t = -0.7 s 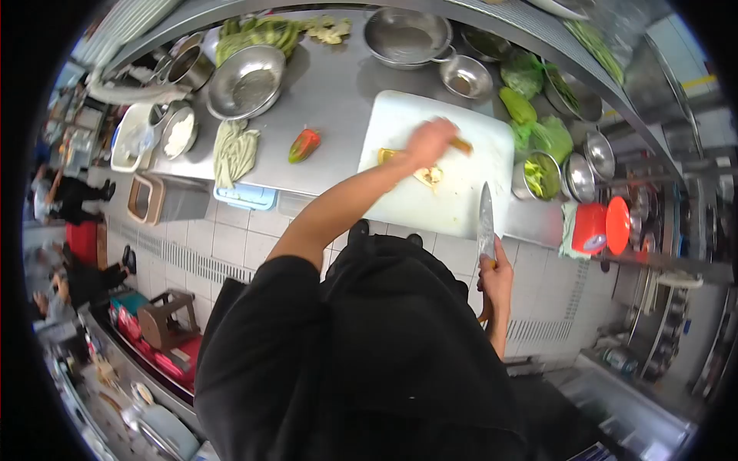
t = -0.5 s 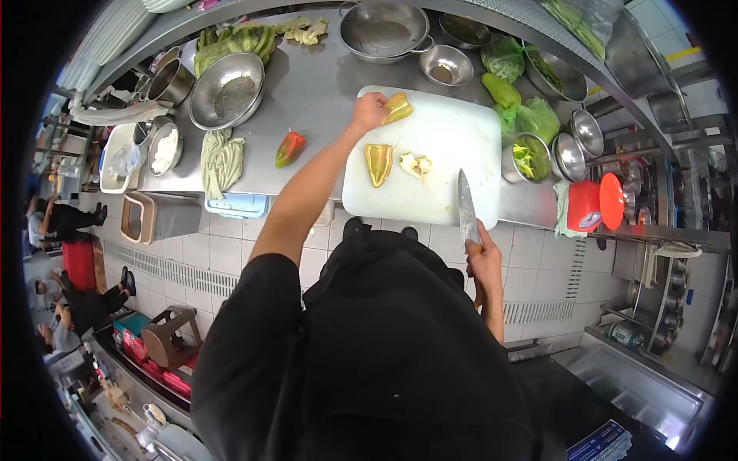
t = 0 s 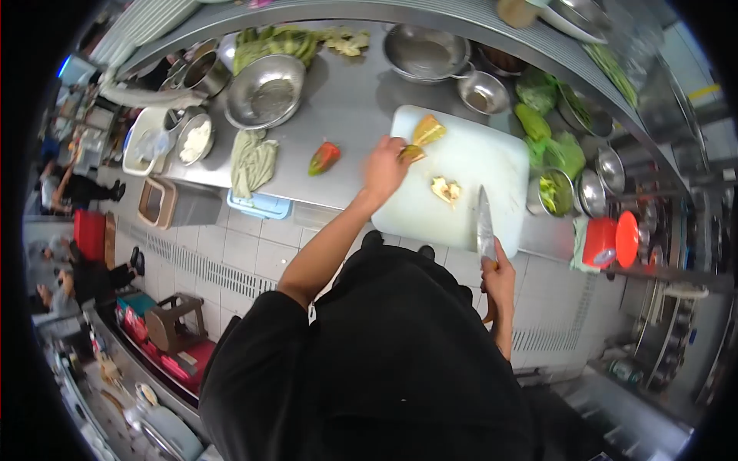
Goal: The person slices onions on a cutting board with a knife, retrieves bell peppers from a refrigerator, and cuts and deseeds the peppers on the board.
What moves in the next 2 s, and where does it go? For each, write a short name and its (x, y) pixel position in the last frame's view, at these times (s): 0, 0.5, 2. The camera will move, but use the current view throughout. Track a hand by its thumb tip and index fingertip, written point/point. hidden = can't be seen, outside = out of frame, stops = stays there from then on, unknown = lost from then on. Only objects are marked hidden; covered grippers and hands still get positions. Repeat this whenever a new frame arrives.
kitchen knife: (485, 232) (436, 216) (466, 229)
yellow-green pepper half: (412, 153) (399, 126) (412, 133)
whole red-green bell pepper: (324, 158) (324, 158) (452, 207)
left hand: (405, 159)/(401, 150) (394, 121)/(389, 122) (438, 211)/(449, 205)
right hand: (485, 260)/(494, 240) (453, 243)/(451, 221) (479, 264)/(482, 257)

